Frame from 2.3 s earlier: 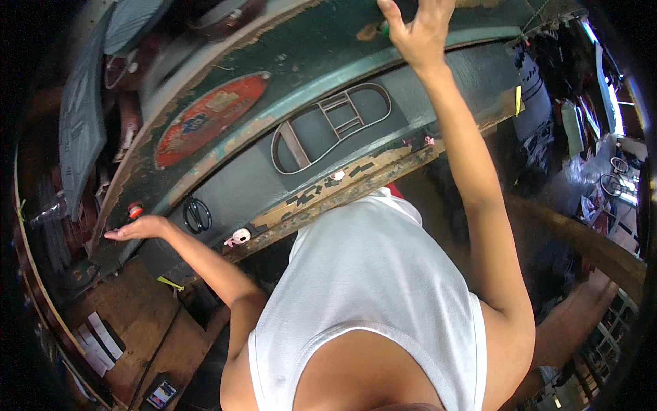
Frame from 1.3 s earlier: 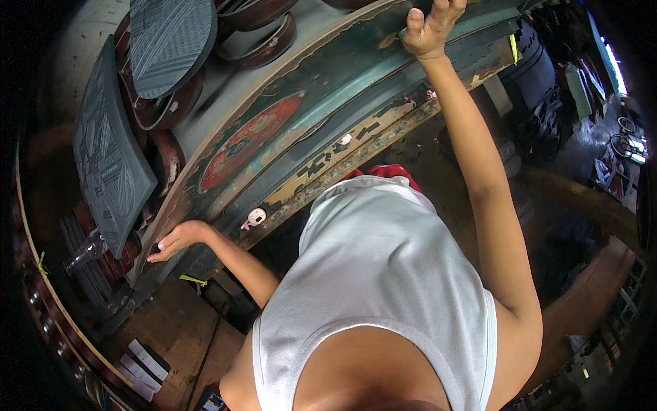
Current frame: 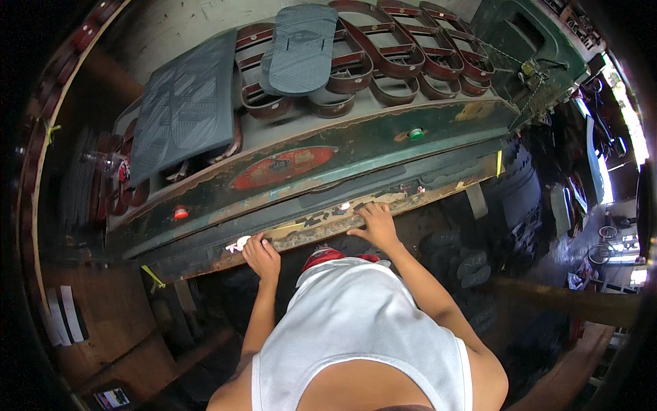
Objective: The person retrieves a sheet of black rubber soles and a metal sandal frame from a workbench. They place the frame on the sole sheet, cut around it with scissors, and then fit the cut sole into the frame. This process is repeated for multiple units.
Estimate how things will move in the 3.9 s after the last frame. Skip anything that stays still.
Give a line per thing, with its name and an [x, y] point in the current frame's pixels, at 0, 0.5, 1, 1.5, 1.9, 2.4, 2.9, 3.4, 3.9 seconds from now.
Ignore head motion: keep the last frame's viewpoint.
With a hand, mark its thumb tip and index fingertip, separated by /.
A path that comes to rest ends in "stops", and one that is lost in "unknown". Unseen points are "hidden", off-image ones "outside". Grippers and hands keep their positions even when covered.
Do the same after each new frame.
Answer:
sole-shaped metal cutting die: [346, 165] [346, 165] [346, 165] [346, 165] [344, 167] [339, 152] [376, 156] [405, 160] hidden
black rubber sheet with cutouts: [350, 175] [350, 175] [350, 175] [350, 175] [338, 170] [330, 169] [315, 177] [186, 295] [186, 323]
dark rubber sandal sole: hidden hidden hidden hidden hidden hidden [416, 131] [393, 160] [372, 163]
sliding cutting board with wooden edge: [323, 214] [319, 209] [309, 198] [311, 202] [322, 180] stops
left hand: [264, 240]/[261, 233] [268, 237]/[267, 235] [267, 227]/[262, 226] [267, 236]/[263, 237] [281, 196]/[284, 200] [282, 188]/[283, 198] [263, 195]/[261, 198] [169, 360]/[166, 355] [206, 339]/[191, 340]
right hand: [351, 233]/[358, 213] [348, 227]/[357, 207] [343, 219]/[353, 197] [350, 229]/[356, 209] [348, 184]/[346, 169] [355, 174]/[357, 167] [445, 125]/[421, 120] [404, 143]/[396, 146] [392, 143]/[371, 157]

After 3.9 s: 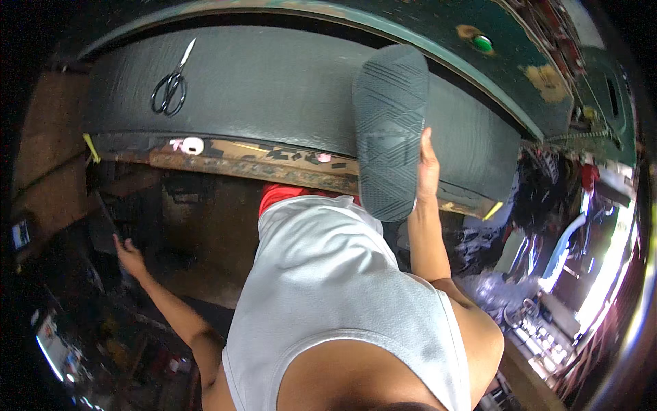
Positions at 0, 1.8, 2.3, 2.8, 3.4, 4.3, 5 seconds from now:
sole-shaped metal cutting die: hidden [470, 163] [511, 169] stops
dark rubber sandal sole: [390, 132] [351, 104] [378, 120] [363, 145] [364, 146] [424, 170] [419, 169]
left hand: [127, 233]/[113, 230] [300, 130]/[303, 108] [336, 136]/[335, 115] [342, 144]/[341, 127] [326, 161]/[331, 140] unknown
right hand: [428, 129]/[393, 123] [439, 157]/[464, 151] [409, 161]/[416, 142] [439, 139]/[434, 141] [450, 142]/[442, 141] [417, 188]/[417, 148] [422, 174]/[414, 147]

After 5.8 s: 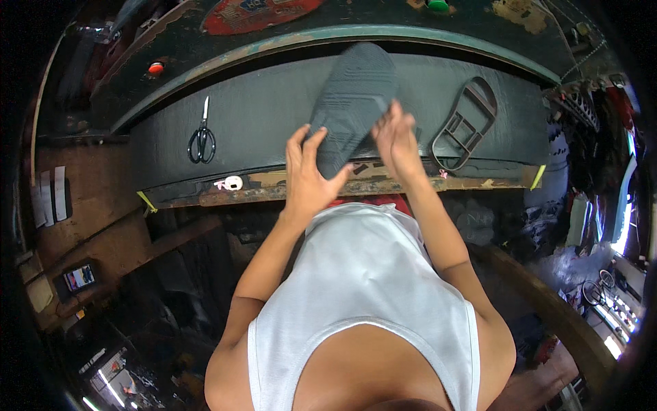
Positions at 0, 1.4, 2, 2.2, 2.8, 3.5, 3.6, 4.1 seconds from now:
dark rubber sandal sole: [352, 108] [348, 111] [353, 121] [353, 123] [348, 125] stops
thin wooden stick: hidden hidden hidden [300, 185] [313, 175] [334, 159] [342, 154] [327, 154]
left hand: [346, 169]/[323, 130] [333, 159]/[311, 138] [296, 190]/[289, 176] [295, 190]/[288, 181] [286, 182]/[277, 180] [334, 137]/[340, 128] [347, 138]/[352, 126] [346, 140]/[338, 145]
right hand: [391, 116]/[377, 100] [382, 90]/[405, 34] [357, 146]/[383, 120] [355, 145]/[380, 125] [355, 139]/[368, 134] [360, 151]/[373, 146] stops

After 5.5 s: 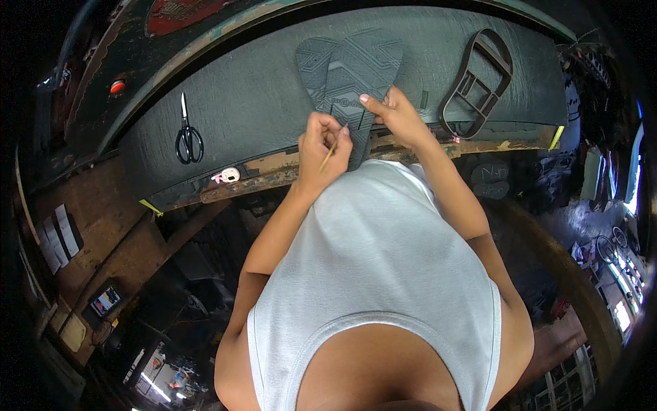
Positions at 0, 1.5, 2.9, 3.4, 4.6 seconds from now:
dark rubber sandal sole: [314, 67] [336, 101] [329, 101] [372, 90] [350, 99]
dark rubber sandal sole: [357, 92] [258, 105] [257, 111] stops
thin wooden stick: [330, 153] [261, 153] hidden [347, 154] [301, 148]
left hand: [347, 129]/[336, 136] [270, 139]/[255, 126] [310, 117]/[297, 106] [357, 140]/[352, 116] [325, 122]/[314, 132]
right hand: [358, 98]/[365, 94] [372, 139]/[383, 130] [356, 145]/[359, 122] [367, 92]/[372, 76] [364, 87]/[370, 75]

